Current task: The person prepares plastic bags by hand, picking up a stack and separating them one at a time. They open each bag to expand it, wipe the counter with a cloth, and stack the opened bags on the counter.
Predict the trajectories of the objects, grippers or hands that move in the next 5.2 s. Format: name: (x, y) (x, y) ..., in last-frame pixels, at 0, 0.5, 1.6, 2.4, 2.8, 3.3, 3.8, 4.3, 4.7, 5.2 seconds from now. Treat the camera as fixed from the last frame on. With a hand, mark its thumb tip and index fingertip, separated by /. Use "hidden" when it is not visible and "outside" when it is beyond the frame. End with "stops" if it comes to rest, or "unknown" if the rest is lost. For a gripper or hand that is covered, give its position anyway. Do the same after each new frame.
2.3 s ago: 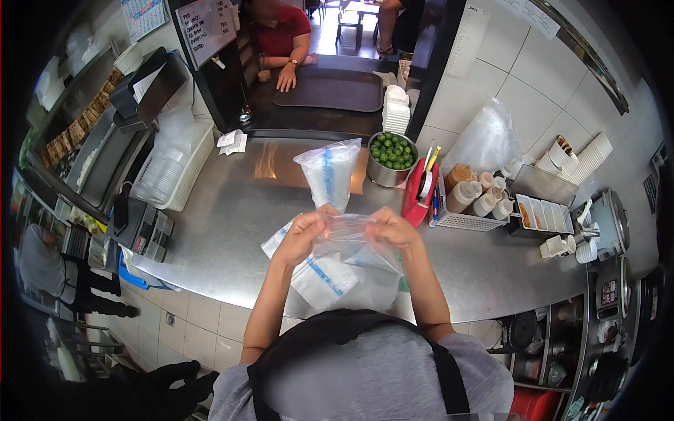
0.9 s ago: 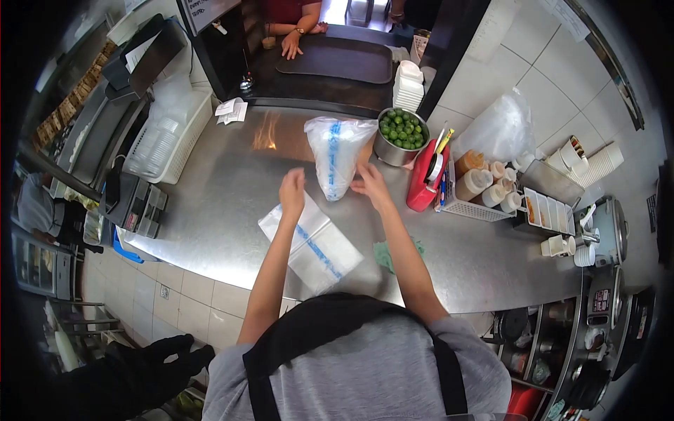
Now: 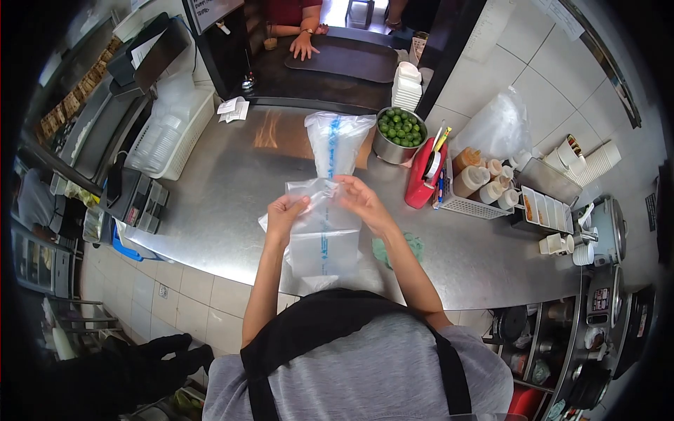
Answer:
clear plastic bag with blue print: (322, 229) (293, 231) (338, 159) (336, 143) (336, 143) (336, 143) hidden hidden hidden hidden
clear plastic bag with blue print: hidden (388, 241) (379, 211) (359, 216) (373, 232) (460, 312) (361, 171) (340, 145) stops
left hand: (307, 199)/(307, 198) (296, 189)/(293, 190) (320, 117)/(324, 117) (331, 192)/(316, 173) (343, 185)/(343, 190) (331, 191)/(333, 204) (335, 126)/(338, 132) (317, 160)/(318, 161) (293, 217)/(291, 212) (303, 209)/(296, 209)
right hand: (342, 192)/(338, 190) (394, 199)/(396, 184) (376, 121)/(375, 121) (388, 165)/(366, 162) (379, 180)/(363, 171) (372, 221)/(370, 223) (383, 116)/(380, 118) (351, 153)/(351, 153) (367, 188)/(365, 186) (328, 211)/(326, 205)

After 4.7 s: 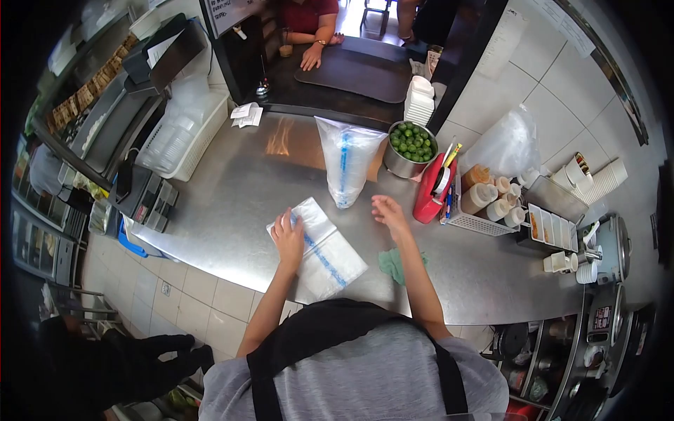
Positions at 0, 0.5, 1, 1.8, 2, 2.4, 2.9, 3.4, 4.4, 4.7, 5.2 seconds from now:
clear plastic bag with blue print: hidden (328, 254) (317, 212) (339, 272) (347, 273) (346, 270) (356, 166) (355, 167) (364, 156) stops
clear plastic bag with blue print: hidden hidden (394, 246) (402, 287) (407, 293) (409, 297) (364, 247) (349, 230) (379, 234) (385, 238) (369, 235)
stack of nested opened plastic bags: (347, 163) (347, 163) (347, 163) (347, 163) (347, 163) (347, 163) (347, 163) (355, 175) (365, 166) stops
left hand: (302, 226)/(300, 221) (312, 219)/(306, 219) (293, 195)/(292, 198) (348, 220)/(337, 222) (350, 218)/(341, 229) (320, 206)/(326, 218) (338, 126)/(338, 126) (330, 168)/(330, 165) (348, 194)/(350, 197) (356, 191)/(354, 202) (342, 180)/(347, 185)
right hand: (377, 202)/(374, 199) (337, 223)/(335, 217) (417, 203)/(414, 198) (366, 245)/(355, 230) (369, 262)/(367, 259) (368, 232)/(370, 243) (382, 137)/(378, 138) (366, 170)/(368, 169) (384, 196)/(381, 178) (368, 227)/(364, 219) (409, 168)/(398, 171)

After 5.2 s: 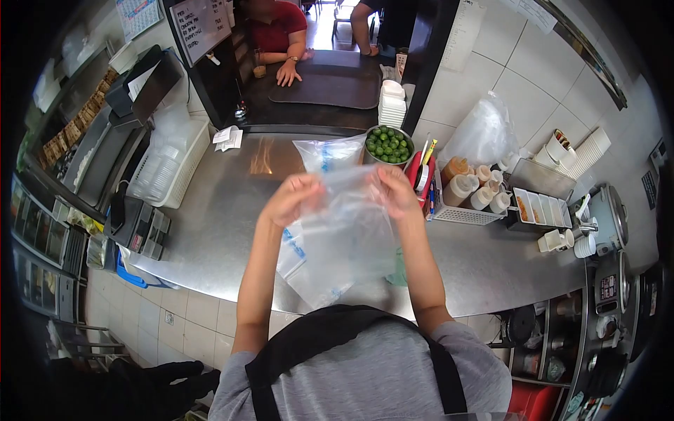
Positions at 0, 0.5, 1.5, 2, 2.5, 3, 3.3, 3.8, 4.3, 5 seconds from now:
clear plastic bag with blue print: (339, 232) (333, 163) (327, 167) (327, 167) (327, 167) (327, 167) (327, 167) hidden hidden hidden
clear plastic bag with blue print: hidden hidden (322, 260) (305, 227) (314, 227) (321, 261) (334, 254) (326, 174) (335, 171) (341, 161)
clear plastic bag with blue print: hidden hidden hidden (353, 204) (379, 258) (374, 266) (397, 262) (356, 228) (363, 235) (415, 219)
left hand: (317, 188)/(322, 191) (315, 173)/(317, 168) (305, 232)/(298, 230) (290, 216)/(293, 218) (338, 229)/(339, 224) (332, 216)/(323, 222) (326, 223)/(326, 235) (316, 145)/(317, 143) (315, 181)/(312, 179) (370, 232)/(367, 233)
right hand: (380, 168)/(370, 172) (347, 168)/(346, 164) (325, 232)/(323, 227) (395, 197)/(393, 194) (352, 217)/(350, 217) (343, 234)/(338, 218) (372, 226)/(369, 233) (362, 141)/(358, 139) (352, 177)/(353, 179) (473, 166)/(451, 177)

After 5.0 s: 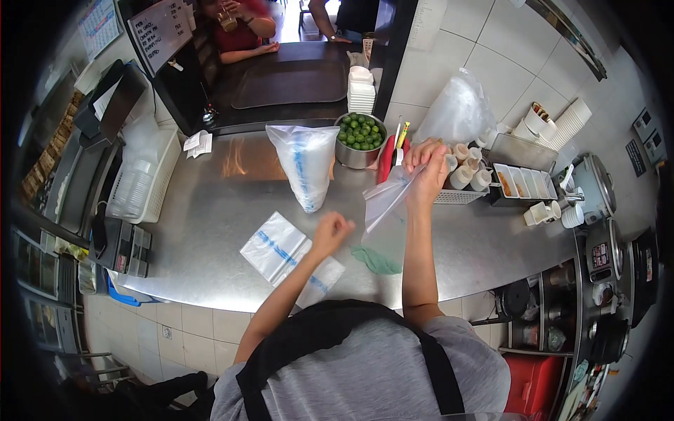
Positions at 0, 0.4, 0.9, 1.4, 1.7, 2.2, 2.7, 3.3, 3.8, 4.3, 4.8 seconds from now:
clear plastic bag with blue print: (386, 210) (361, 228) (329, 237) (308, 208) (301, 149) (305, 169) (301, 162) stops
clear plastic bag with blue print: hidden hidden hidden hidden hidden hidden (289, 258) (291, 245) (266, 258) (294, 270) (308, 219)
clear plastic bag with blue print: hidden hidden hidden hidden hidden hidden hidden hidden (377, 261) (361, 276) (346, 248)
left hand: (348, 224)/(345, 225) (336, 187)/(337, 187) (311, 183)/(315, 200) (299, 154)/(302, 155) (285, 142)/(287, 136) (286, 177)/(282, 172) (276, 241)/(274, 239) (284, 223)/(276, 237) (256, 211)/(255, 211) (286, 206)/(284, 227) (296, 161)/(297, 163)
right hand: (447, 147)/(425, 160) (397, 149)/(388, 163) (356, 232)/(343, 222) (353, 139)/(347, 139) (324, 147)/(321, 147) (324, 172)/(327, 167) (313, 226)/(311, 217) (306, 218)/(304, 211) (376, 223)/(373, 216) (326, 257)/(320, 254) (357, 165)/(349, 172)

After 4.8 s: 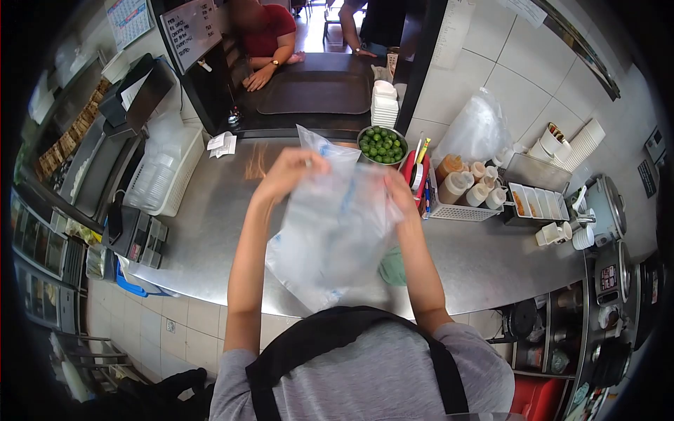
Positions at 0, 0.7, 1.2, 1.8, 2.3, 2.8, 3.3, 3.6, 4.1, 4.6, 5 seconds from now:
clear plastic bag with blue print: (337, 221) (334, 172) (332, 179) (326, 177) (329, 173) (329, 173) (329, 173) (329, 173) (329, 173) hidden hidden
clear plastic bag with blue print: (363, 255) (351, 235) (344, 233) (341, 235) (389, 236) (428, 218) (382, 235) (364, 246) (385, 240) (339, 178) (327, 185)
stack of nested opened plastic bags: (329, 156) (336, 179) (333, 185) (326, 183) stops
green cloth: (393, 267) (393, 267) (393, 267) (393, 267) (393, 267) (402, 261) (379, 256) stops
left hand: (324, 168)/(324, 170) (319, 181)/(318, 179) (316, 190)/(307, 184) (343, 209)/(322, 175) (338, 229)/(326, 215) (384, 270)/(385, 259) (371, 192)/(373, 195) (343, 176)/(352, 195) (331, 201)/(339, 211) (315, 175)/(316, 173) (306, 196)/(299, 188)
right hand: (380, 176)/(372, 182) (345, 174)/(346, 166) (349, 180)/(352, 173) (343, 185)/(346, 176) (426, 188)/(416, 191) (444, 185)/(432, 182) (399, 188)/(389, 189) (380, 238)/(378, 241) (388, 182)/(378, 187) (345, 175)/(344, 174) (350, 190)/(351, 185)

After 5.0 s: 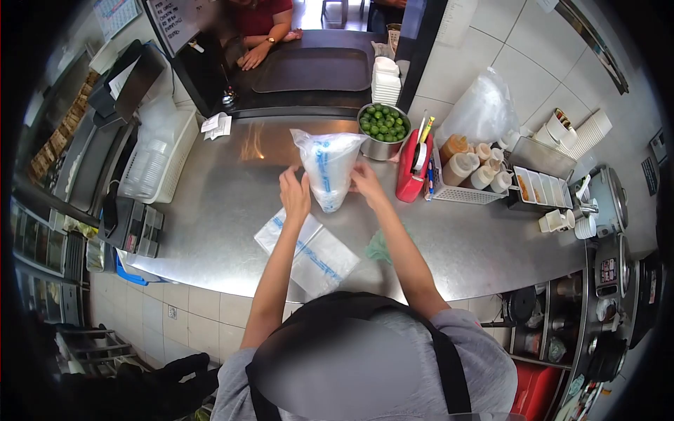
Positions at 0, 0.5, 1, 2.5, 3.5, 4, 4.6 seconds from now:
clear plastic bag with blue print: hidden (311, 238) (319, 253) (321, 173) (321, 153) stops
clear plastic bag with blue print: hidden hidden hidden (380, 229) (355, 223) (335, 239) (343, 245)
left hand: (304, 177)/(297, 169) (296, 238)/(294, 237) (292, 228)/(293, 228) (308, 136)/(311, 135) (333, 205)/(327, 191) (330, 195)/(328, 190) (325, 194)/(325, 212)
right hand: (351, 170)/(351, 165) (315, 227)/(317, 214) (346, 212)/(344, 210) (356, 130)/(352, 129) (367, 179)/(369, 186) (351, 207)/(350, 193) (369, 197)/(357, 200)

